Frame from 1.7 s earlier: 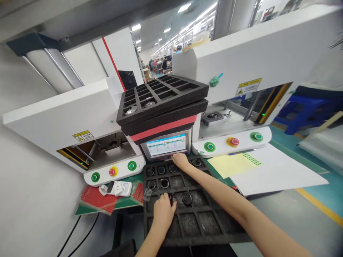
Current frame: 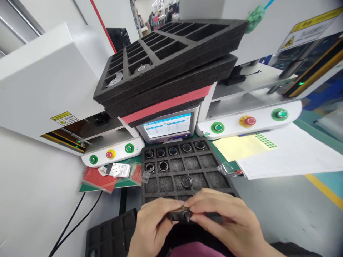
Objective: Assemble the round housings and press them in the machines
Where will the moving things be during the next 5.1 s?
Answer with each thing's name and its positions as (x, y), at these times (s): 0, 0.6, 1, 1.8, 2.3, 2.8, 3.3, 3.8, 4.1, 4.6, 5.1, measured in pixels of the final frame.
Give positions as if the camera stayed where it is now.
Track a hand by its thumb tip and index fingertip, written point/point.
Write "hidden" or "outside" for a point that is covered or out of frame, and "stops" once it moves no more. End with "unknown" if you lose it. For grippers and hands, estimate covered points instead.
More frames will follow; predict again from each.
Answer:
round black watch housing: (180, 215) (180, 216) (177, 215) (174, 188) (186, 183) (187, 188) (188, 189) (177, 164) stops
round black watch housing: (186, 182) (186, 182) (186, 182) (186, 182) (186, 182) (186, 182) (186, 182) (186, 182) (186, 179) (195, 187) (195, 196)
clear protective film: (222, 168) (222, 168) (222, 168) (227, 166) (208, 185) (191, 194) (194, 188) hidden hidden hidden hidden
left hand: (176, 217)/(185, 208) (179, 218)/(188, 214) (175, 216)/(183, 214) (182, 186)/(179, 187) (191, 181)/(191, 183) (183, 187)/(192, 182) (188, 188)/(189, 187) (182, 164)/(182, 163) (188, 179)/(186, 175) (195, 187)/(195, 188) (196, 200)/(200, 196)
right hand: (189, 212)/(190, 217) (192, 220)/(197, 227) (191, 219)/(186, 225) (227, 156)/(231, 157) (216, 186)/(224, 181) (195, 191)/(204, 184) (203, 180)/(214, 172) (231, 182)/(234, 178) (232, 182)/(231, 179) (210, 187)/(214, 184) (207, 196)/(214, 195)

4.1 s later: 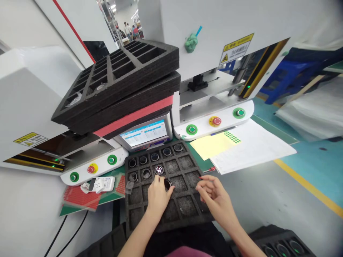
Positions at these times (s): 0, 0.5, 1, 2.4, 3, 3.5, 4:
round black watch housing: (167, 185) (167, 194) (162, 204) (106, 215) (117, 213) (128, 207) (166, 168)
clear protective film: (129, 187) (129, 187) (129, 187) (127, 189) (118, 214) (129, 206) hidden
left hand: (168, 185)/(166, 181) (169, 193)/(171, 194) (168, 207)/(172, 203) (111, 211)/(116, 209) (107, 217)/(128, 203) (130, 206)/(134, 201) (165, 170)/(167, 169)
right hand: (198, 183)/(201, 180) (178, 193)/(183, 188) (172, 203)/(178, 201) (126, 183)/(129, 179) (123, 209)/(126, 187) (130, 202)/(134, 179) (191, 181)/(199, 175)

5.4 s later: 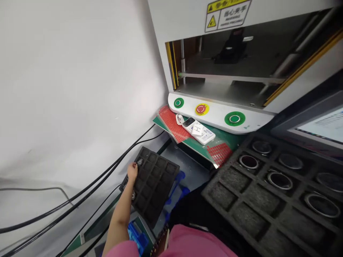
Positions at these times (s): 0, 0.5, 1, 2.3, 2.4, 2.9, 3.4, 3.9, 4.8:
clear protective film: (139, 162) (140, 163) (179, 164) hidden hidden hidden hidden (269, 167) (229, 160)
left hand: (139, 163)/(136, 161) (141, 159)/(140, 157) (179, 161)/(178, 160) unknown

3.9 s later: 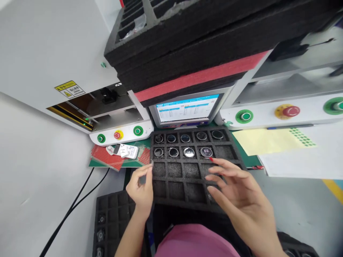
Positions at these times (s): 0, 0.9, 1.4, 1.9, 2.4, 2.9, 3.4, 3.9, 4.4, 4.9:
round black watch housing: hidden hidden (96, 226) (93, 219) (196, 180) (217, 186) (218, 187) (217, 188) stops
left hand: (152, 170)/(154, 174) (156, 193)/(150, 183) (99, 213)/(97, 212) (97, 205)/(101, 207) (191, 176)/(202, 172) (209, 200)/(216, 176) (210, 203)/(216, 176) stops

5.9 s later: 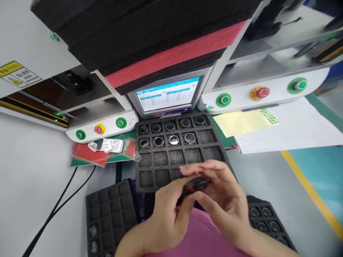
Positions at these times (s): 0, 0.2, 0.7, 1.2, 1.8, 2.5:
round black watch housing: (196, 186) (196, 186) (203, 187) (202, 190) (201, 198) (204, 210)
left hand: (196, 196)/(207, 182) (195, 196)/(206, 191) (197, 199)/(204, 180) (196, 202)/(203, 190) (195, 206)/(202, 202) (193, 214)/(205, 210)
right hand: (197, 187)/(200, 168) (195, 183)/(201, 175) (191, 183)/(210, 183) (199, 195)/(209, 174) (201, 214)/(218, 187) (200, 217)/(230, 210)

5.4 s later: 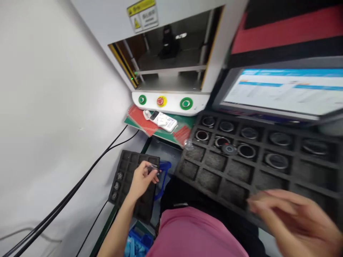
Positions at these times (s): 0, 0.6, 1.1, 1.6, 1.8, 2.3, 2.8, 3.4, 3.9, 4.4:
round black watch housing: (153, 171) (266, 199) (273, 194) (306, 204) (310, 202) (302, 199) outside outside outside outside
clear protective film: (156, 171) (268, 205) (277, 201) outside outside outside outside stops
left hand: (157, 169)/(155, 169) (261, 208)/(260, 211) (287, 205)/(268, 199) (326, 192)/(291, 213) (331, 190)/(290, 207) (314, 184)/(288, 205) outside outside outside unknown

